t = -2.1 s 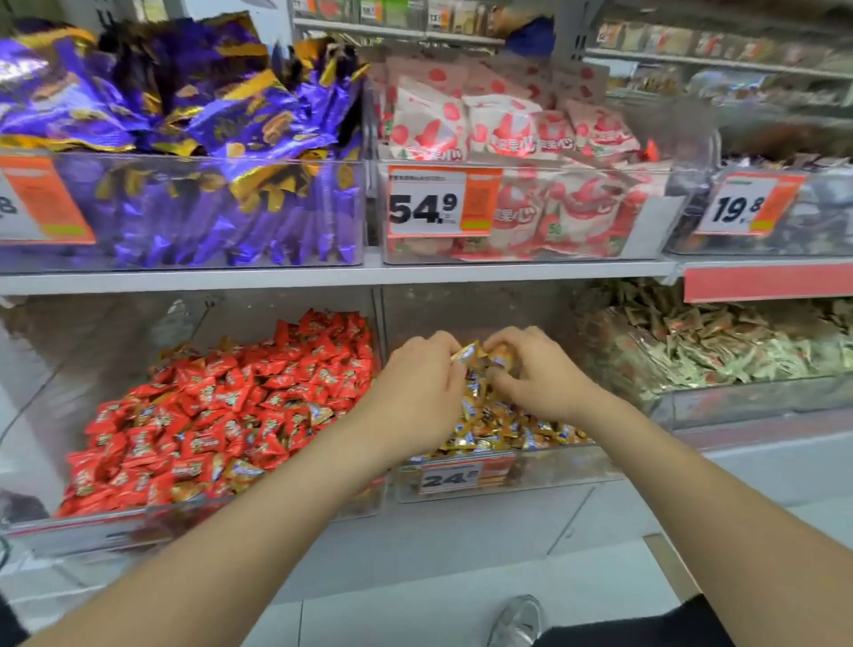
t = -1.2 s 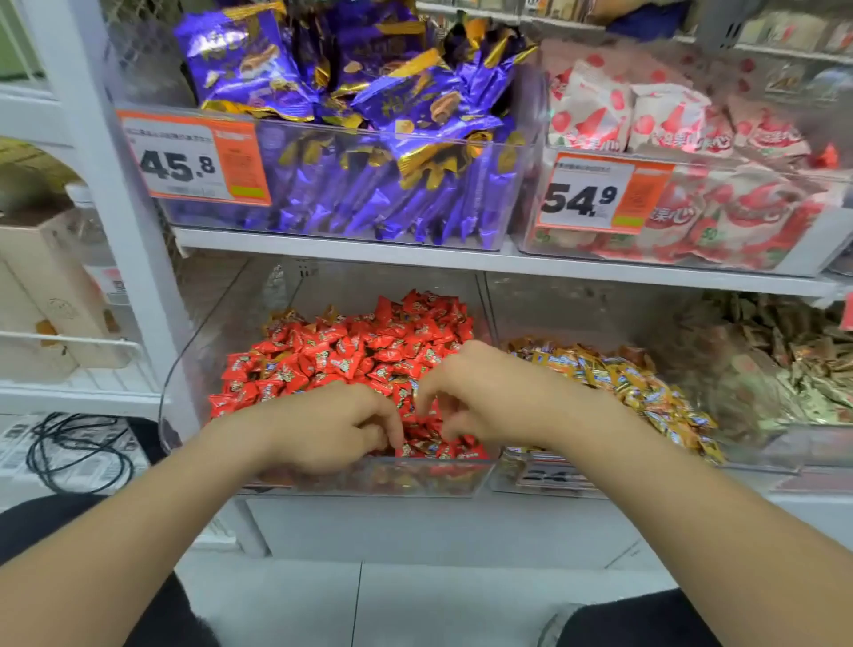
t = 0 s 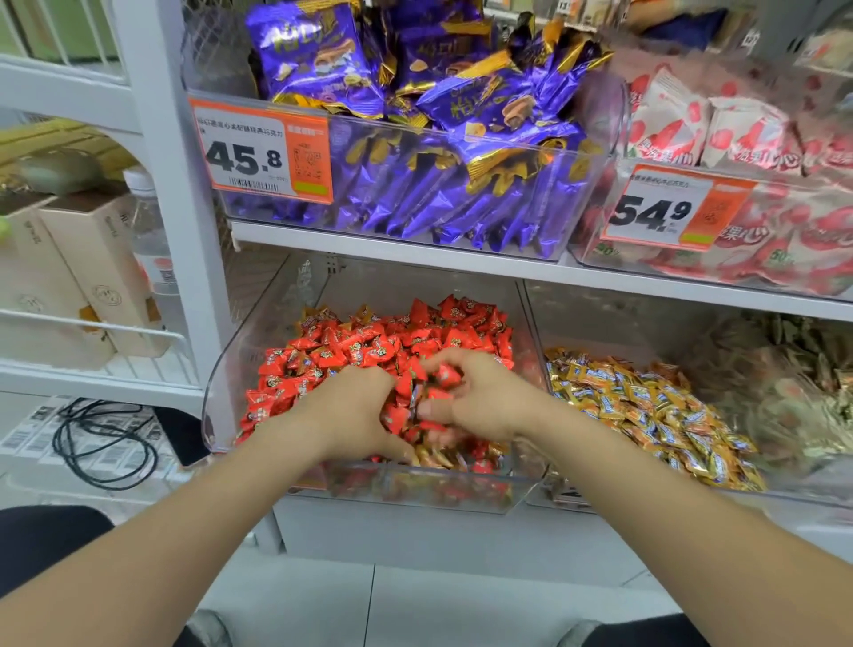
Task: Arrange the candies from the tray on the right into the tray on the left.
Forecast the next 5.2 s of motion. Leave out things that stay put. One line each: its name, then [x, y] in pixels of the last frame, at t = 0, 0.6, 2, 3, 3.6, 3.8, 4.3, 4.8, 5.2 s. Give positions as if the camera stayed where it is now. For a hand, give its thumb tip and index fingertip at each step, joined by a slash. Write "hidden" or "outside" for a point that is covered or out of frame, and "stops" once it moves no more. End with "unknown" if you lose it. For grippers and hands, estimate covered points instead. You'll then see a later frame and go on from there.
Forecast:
handful of gold-wrapped candies: hidden hidden [451, 370] hidden hidden hidden hidden hidden [476, 351]
left hand: [413, 455]/[385, 419] [419, 468]/[420, 446] [411, 427]/[395, 423] [400, 417]/[411, 396] [413, 385]/[378, 389] [401, 367]/[380, 378] [370, 351]/[356, 380] [407, 394]/[409, 396] [404, 405]/[430, 381]
right hand: [425, 413]/[425, 375] [442, 450]/[456, 447] [460, 351]/[445, 355] [430, 452]/[430, 430] [486, 351]/[493, 390] [462, 356]/[494, 388] [433, 412]/[468, 386] [417, 395]/[452, 399] [462, 358]/[456, 363]

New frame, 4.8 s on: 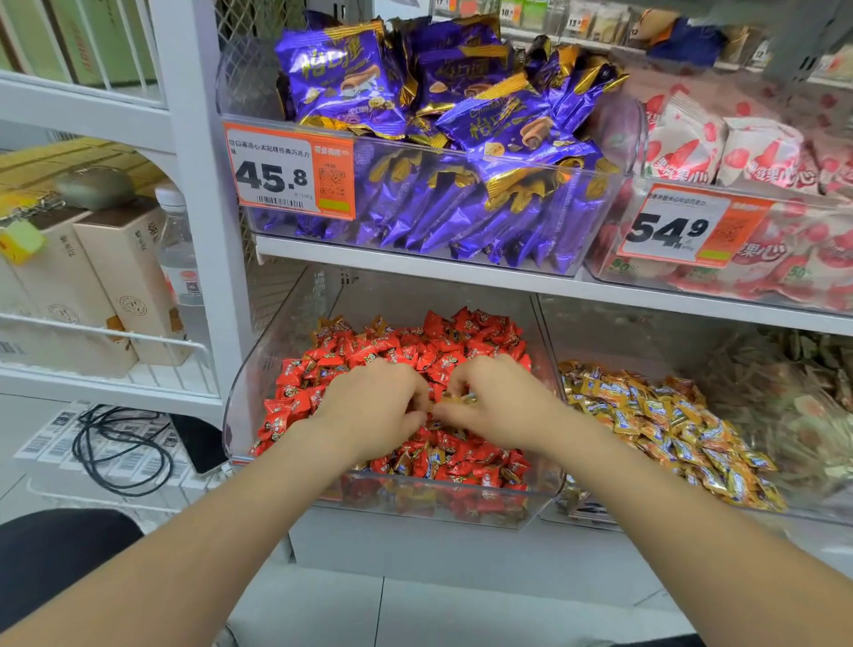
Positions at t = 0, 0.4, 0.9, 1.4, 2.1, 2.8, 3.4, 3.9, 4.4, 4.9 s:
handful of gold-wrapped candies: hidden [492, 365] [505, 362] [487, 371] [462, 383] [522, 350] [668, 411] hidden hidden hidden
handful of gold-wrapped candies: hidden hidden hidden hidden [412, 365] [470, 393] [667, 385] hidden hidden hidden
left hand: [422, 406]/[423, 408] [418, 417]/[444, 393] [422, 404]/[427, 387] [412, 414]/[401, 392] [428, 364]/[421, 385] [481, 378]/[475, 397] [669, 380]/[668, 375] [615, 416]/[629, 417] [398, 460]/[392, 449] [366, 467]/[382, 448]
right hand: [432, 408]/[467, 412] [478, 371]/[472, 376] [475, 353]/[497, 388] [438, 415]/[437, 402] [431, 387]/[440, 402] [485, 327]/[488, 354] [640, 420]/[651, 410] [648, 365]/[633, 368] [426, 464]/[418, 447] [465, 448]/[416, 471]

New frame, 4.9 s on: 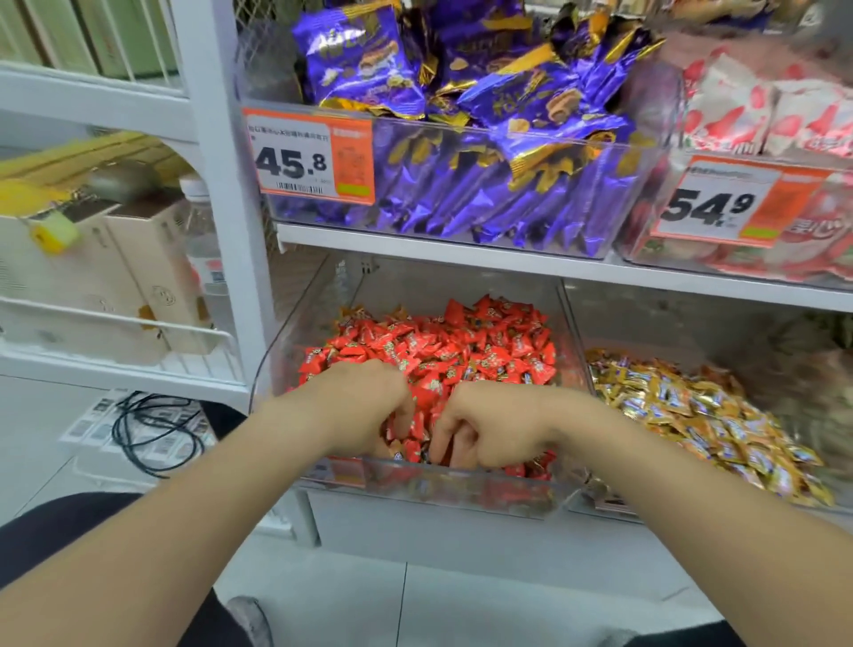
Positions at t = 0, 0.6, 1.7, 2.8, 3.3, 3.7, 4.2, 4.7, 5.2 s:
left hand: [388, 454]/[404, 436] [393, 441]/[386, 417] [417, 431]/[427, 416] [375, 433]/[378, 418] [388, 380]/[372, 388] [376, 402]/[376, 419] [372, 423]/[389, 410] [377, 413]/[384, 408] [427, 372]/[375, 403]
right hand: [488, 436]/[438, 459] [453, 453]/[437, 455] [464, 382]/[436, 379] [411, 446]/[398, 421] [424, 430]/[399, 428] [405, 443]/[393, 426] [417, 432]/[408, 433] [438, 404]/[429, 411] [433, 456]/[420, 465]

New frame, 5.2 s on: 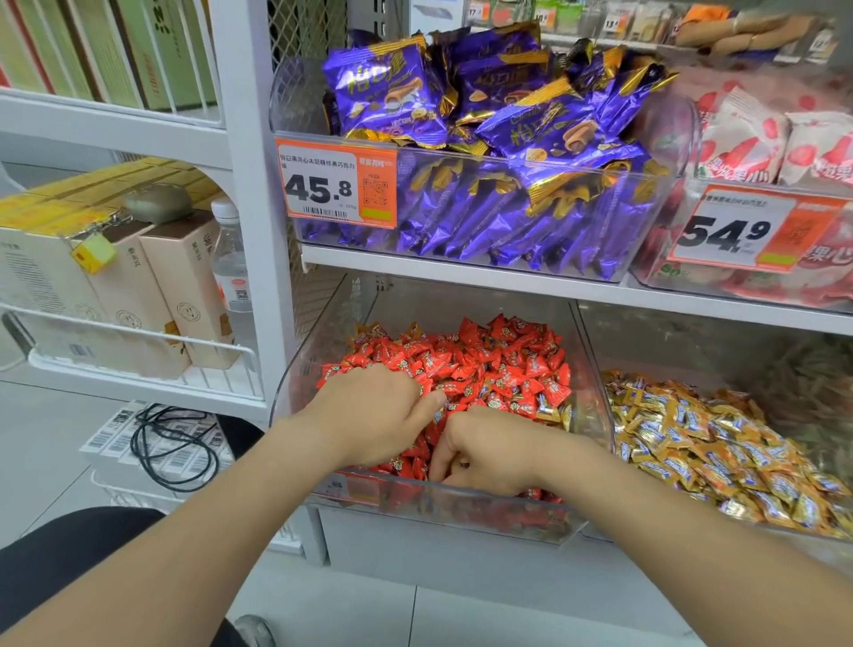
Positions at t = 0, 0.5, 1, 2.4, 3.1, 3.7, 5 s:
handful of gold-wrapped candies: hidden [511, 409] hidden [586, 351] [663, 373] hidden hidden
handful of gold-wrapped candies: hidden [415, 436] [448, 424] hidden [549, 378] [728, 416] hidden
left hand: [444, 392]/[392, 421] [424, 478]/[448, 462] [447, 397]/[436, 412] [466, 394]/[457, 413] [589, 384]/[570, 386] [742, 429]/[749, 413] [457, 376]/[433, 347]
right hand: [448, 476]/[435, 485] [501, 418]/[492, 416] [544, 361]/[521, 369] [555, 349]/[551, 366] [626, 366]/[611, 355] [727, 379]/[733, 415] [575, 369]/[547, 358]

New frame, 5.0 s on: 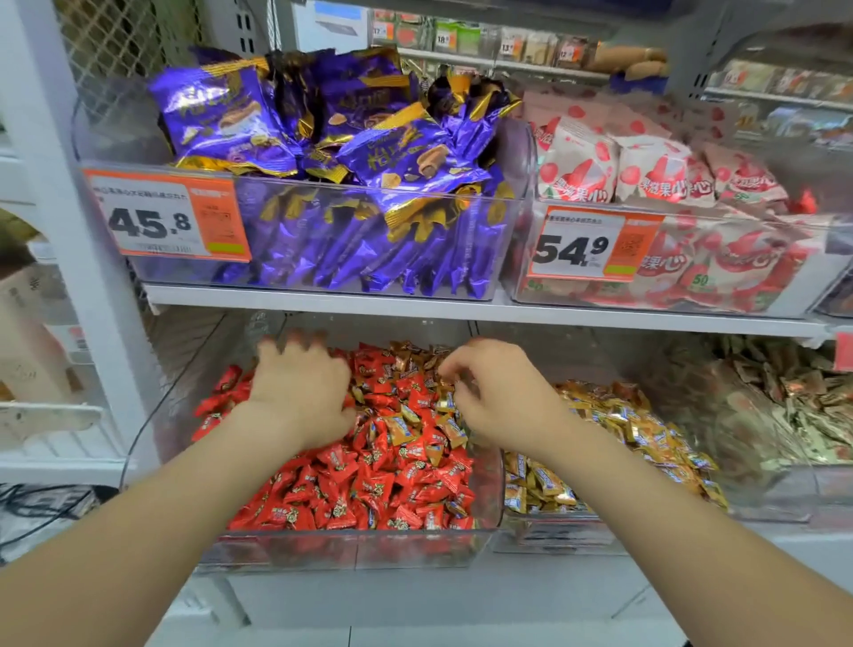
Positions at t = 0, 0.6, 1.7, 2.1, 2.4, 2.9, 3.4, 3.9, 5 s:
handful of gold-wrapped candies: hidden hidden [398, 408] [402, 383] [404, 359] [414, 396] [411, 423] [398, 461] [431, 378]
handful of gold-wrapped candies: hidden hidden [337, 421] [327, 406] [320, 395] hidden hidden hidden hidden
left hand: [355, 405]/[329, 376] [368, 379]/[355, 369] [366, 465]/[379, 368] [347, 425]/[353, 402] [361, 438]/[332, 405] [325, 408]/[356, 421] [348, 404]/[341, 424] [360, 521]/[313, 497] [352, 428]/[368, 388]
right hand: [467, 386]/[442, 377] [396, 355]/[415, 357] [394, 432]/[364, 383] [398, 389]/[385, 376] [403, 356]/[398, 368] [414, 374]/[388, 398] [377, 461]/[385, 426] [385, 476]/[393, 433] [421, 379]/[409, 369]

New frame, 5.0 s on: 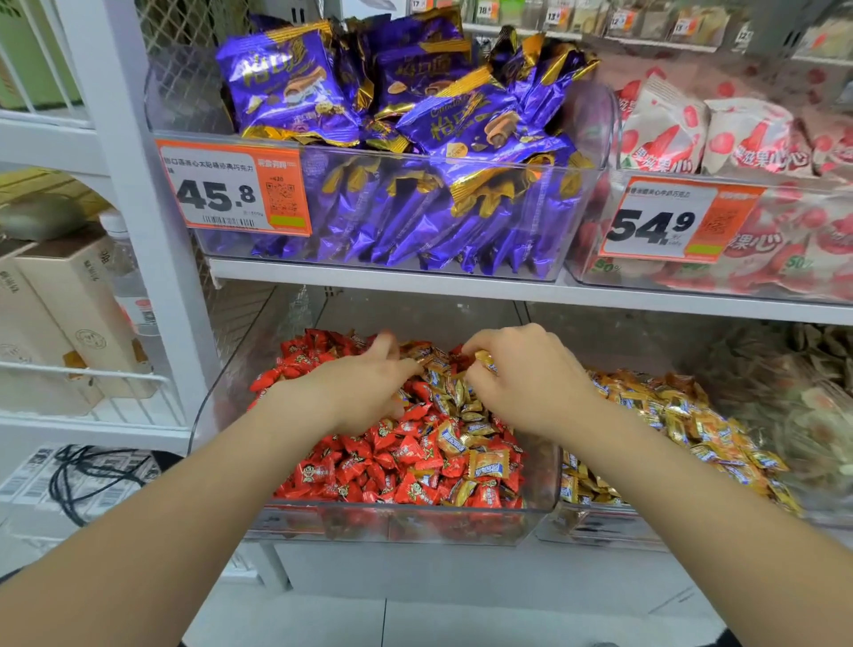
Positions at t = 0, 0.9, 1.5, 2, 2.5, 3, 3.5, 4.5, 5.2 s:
handful of gold-wrapped candies: [482, 362] [440, 379] [529, 355] [669, 398] hidden hidden hidden hidden hidden
handful of gold-wrapped candies: hidden [378, 369] [437, 363] [581, 373] [652, 395] hidden hidden hidden hidden
handful of gold-wrapped candies: hidden hidden hidden hidden hidden hidden hidden [402, 370] [437, 425]
left hand: [399, 408]/[414, 369] [399, 368]/[366, 385] [454, 358]/[424, 389] [611, 367]/[589, 400] [676, 400]/[664, 387] [410, 382]/[446, 379] [415, 401]/[420, 384] [402, 386]/[412, 379] [460, 456]/[441, 432]
right hand: [473, 362]/[459, 351] [437, 393]/[424, 374] [505, 354]/[500, 360] [648, 398]/[631, 380] [715, 384]/[679, 364] [543, 400]/[500, 384] [461, 417]/[436, 380] [471, 367]/[447, 388] [477, 480]/[482, 444]

